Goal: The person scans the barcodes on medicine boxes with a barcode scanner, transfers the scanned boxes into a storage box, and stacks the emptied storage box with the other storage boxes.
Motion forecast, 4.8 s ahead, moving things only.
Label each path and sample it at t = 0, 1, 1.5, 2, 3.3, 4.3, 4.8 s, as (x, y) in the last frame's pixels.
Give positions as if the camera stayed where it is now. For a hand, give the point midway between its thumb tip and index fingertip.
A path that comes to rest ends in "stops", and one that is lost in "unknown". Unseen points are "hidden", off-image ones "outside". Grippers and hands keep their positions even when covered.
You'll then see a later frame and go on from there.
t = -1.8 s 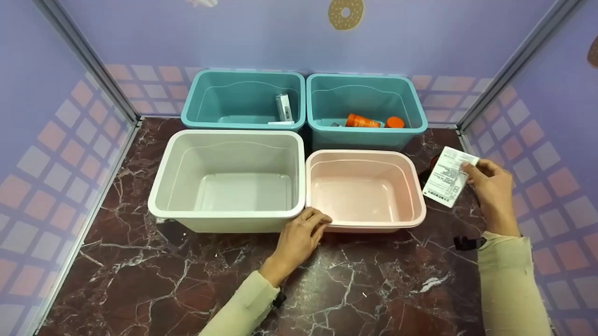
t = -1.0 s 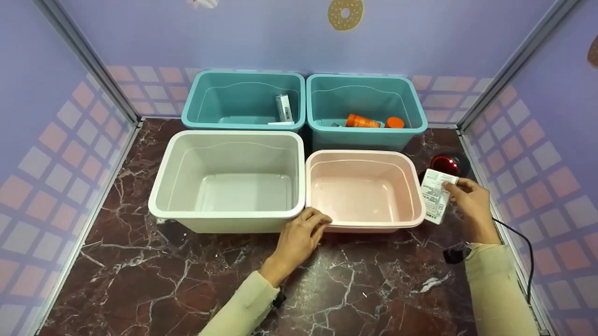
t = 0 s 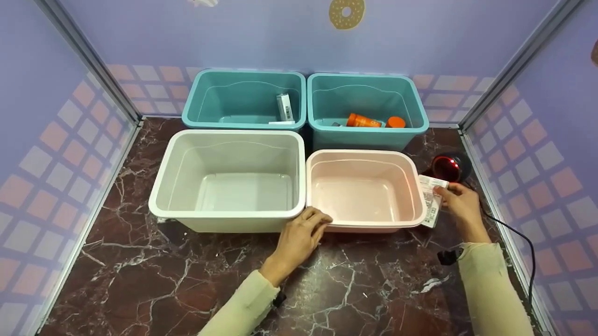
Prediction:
white medicine box with green and red front: (430, 200) (445, 184) (447, 171) (434, 160) (385, 137) (353, 118) (338, 107)
right hand: (433, 183) (453, 167) (455, 153) (441, 142) (394, 121) (363, 105) (347, 96)

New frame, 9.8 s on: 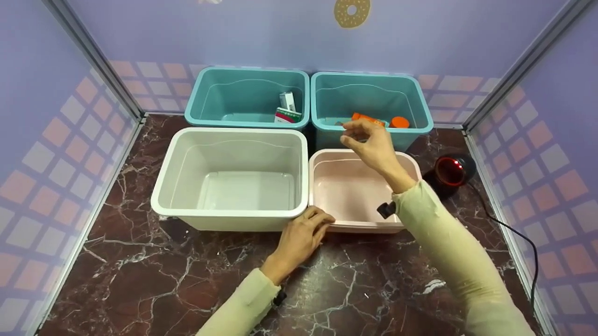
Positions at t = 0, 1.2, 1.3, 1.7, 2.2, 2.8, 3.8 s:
right hand: (339, 130) (388, 147) (391, 148) (402, 155) (412, 159) (414, 165) (425, 163)

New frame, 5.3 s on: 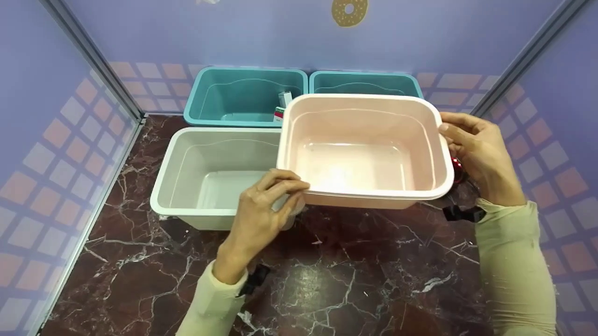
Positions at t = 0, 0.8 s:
pink plastic tub: (364, 149) (312, 143)
left hand: (302, 187) (246, 181)
right hand: (433, 118) (384, 114)

